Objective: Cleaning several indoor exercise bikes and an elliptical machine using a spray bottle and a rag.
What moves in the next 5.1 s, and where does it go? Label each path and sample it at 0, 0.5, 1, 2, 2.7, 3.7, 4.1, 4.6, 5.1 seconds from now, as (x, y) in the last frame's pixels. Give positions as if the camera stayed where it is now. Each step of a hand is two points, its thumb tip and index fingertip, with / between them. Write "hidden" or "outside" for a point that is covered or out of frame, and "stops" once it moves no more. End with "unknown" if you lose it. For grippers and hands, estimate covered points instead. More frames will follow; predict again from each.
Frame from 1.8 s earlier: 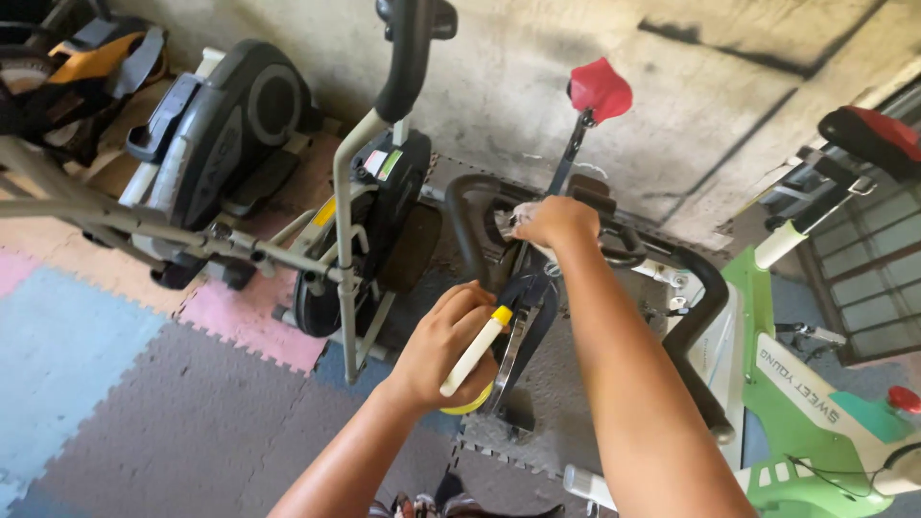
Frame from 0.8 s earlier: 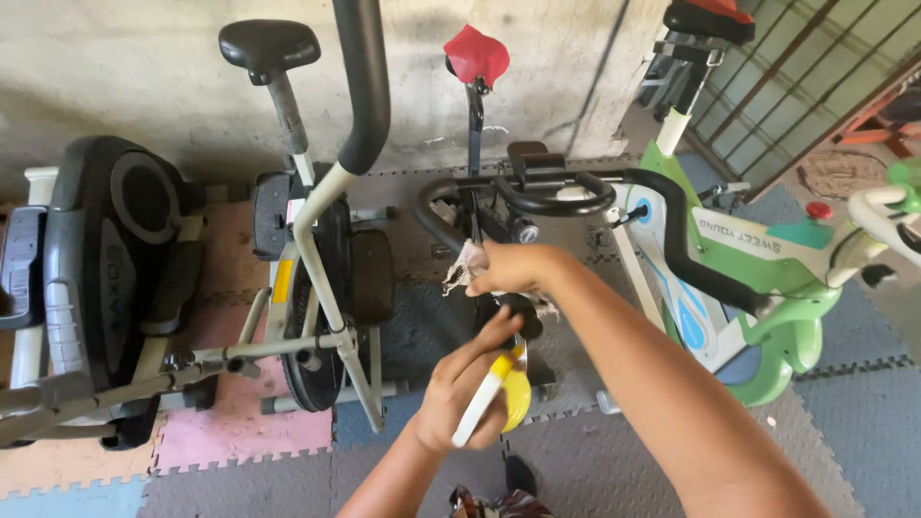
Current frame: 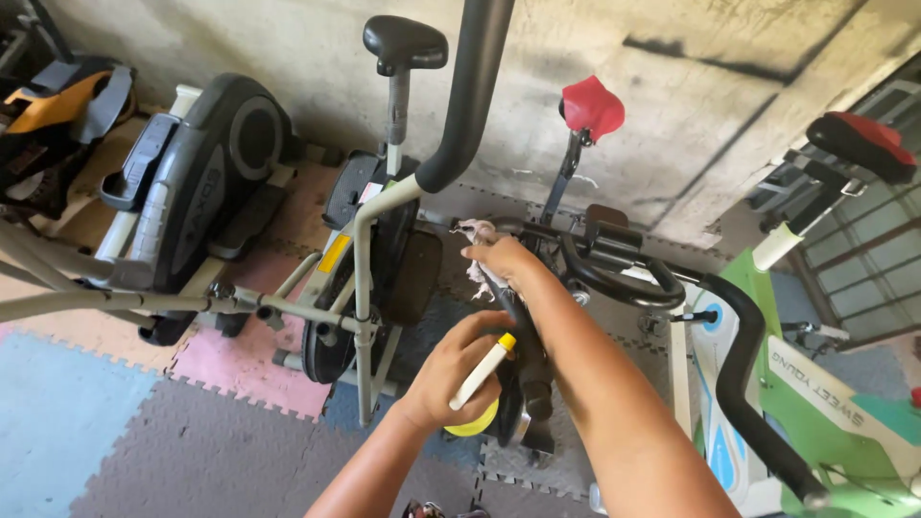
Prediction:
yellow spray bottle with white trigger head: (473, 396) (437, 395) (445, 357) (473, 333) (335, 359) (310, 341) (340, 282) (376, 272) (374, 266)
frayed off-white rag: (481, 245) (531, 300) (480, 273) (479, 235) (460, 270) (404, 268) (562, 66) (457, 137) (498, 116)
left hand: (489, 385)/(504, 356) (460, 384)/(482, 364) (456, 340)/(471, 313) (494, 318)/(513, 280) (379, 341)/(400, 321) (338, 328)/(353, 300) (383, 265)/(383, 179) (411, 254)/(424, 194) (416, 250)/(423, 188)
right hand: (465, 253)/(473, 255) (522, 317)/(530, 304) (473, 295)/(475, 258) (488, 243)/(488, 231) (493, 260)/(502, 256) (441, 260)/(431, 232) (510, 84)/(583, 70) (457, 153)/(472, 93) (442, 129)/(467, 69)

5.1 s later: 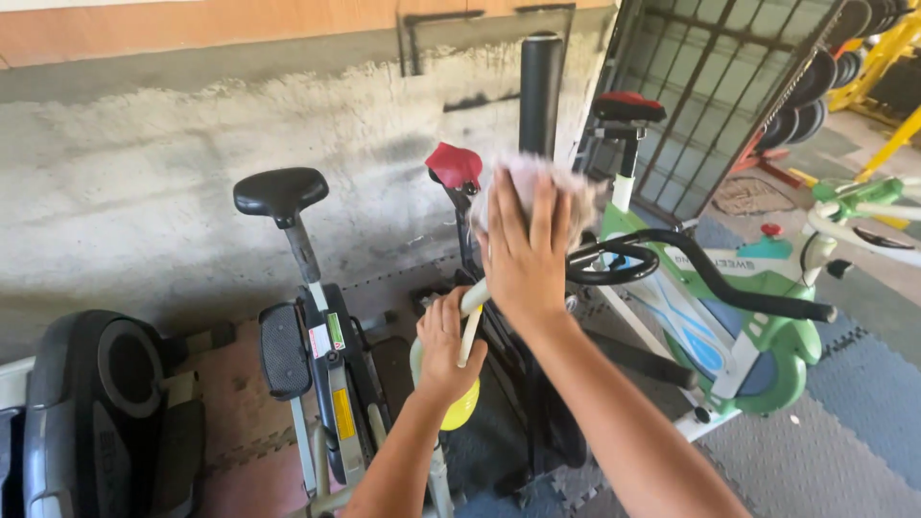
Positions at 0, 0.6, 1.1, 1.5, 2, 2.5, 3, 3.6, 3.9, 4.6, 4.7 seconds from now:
yellow spray bottle with white trigger head: (460, 383) (465, 382) (464, 389) (460, 404) (466, 383) (466, 389) (449, 428) (408, 476) (420, 481) (410, 465) (403, 469)
frayed off-white rag: (535, 199) (543, 122) (535, 250) (526, 202) (541, 85) (529, 241) (495, 343) (547, 255) (512, 266) (464, 318) (450, 332)
left hand: (480, 345)/(464, 290) (479, 342)/(468, 290) (478, 350)/(469, 297) (476, 361)/(465, 307) (478, 343)/(468, 290) (479, 347)/(467, 292) (465, 382)/(448, 319) (414, 427)/(418, 394) (419, 435)/(425, 399) (413, 423)/(411, 394) (413, 417)/(408, 391)
right hand: (480, 232)/(497, 178) (519, 90)/(526, 80) (517, 236)/(517, 222) (495, 217)/(570, 161) (512, 74)/(526, 49) (510, 226)/(512, 213) (477, 331)/(498, 300) (493, 301)/(482, 254) (465, 326)/(467, 298) (419, 325)/(432, 300) (446, 337)/(445, 307)

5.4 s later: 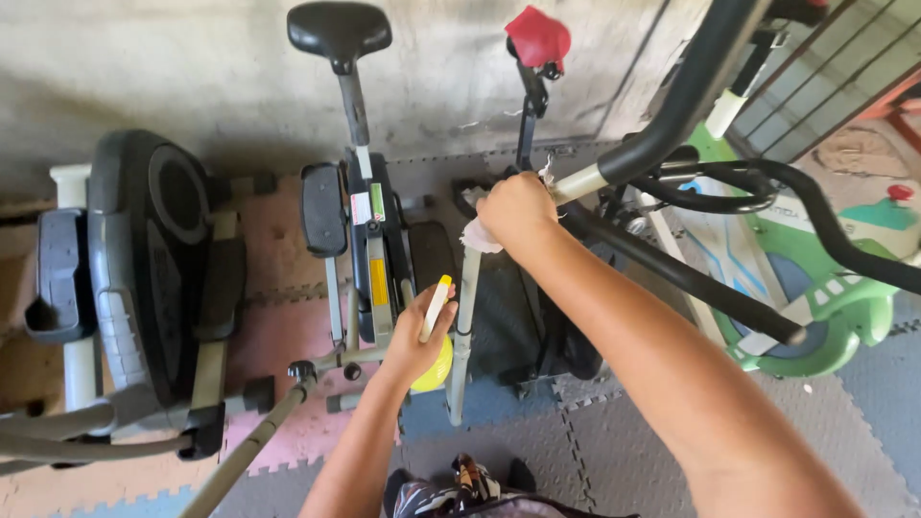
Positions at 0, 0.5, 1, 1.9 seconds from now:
yellow spray bottle with white trigger head: (432, 345) (414, 348) (383, 376) (416, 344)
frayed off-white rag: (489, 230) (481, 216) (470, 268) (484, 319)
left hand: (454, 310)/(450, 292) (426, 313)/(423, 298) (387, 344)/(380, 329) (431, 326)/(433, 308)
right hand: (502, 219)/(504, 217) (467, 247)/(471, 244) (460, 294)/(460, 288) (454, 329)/(446, 322)

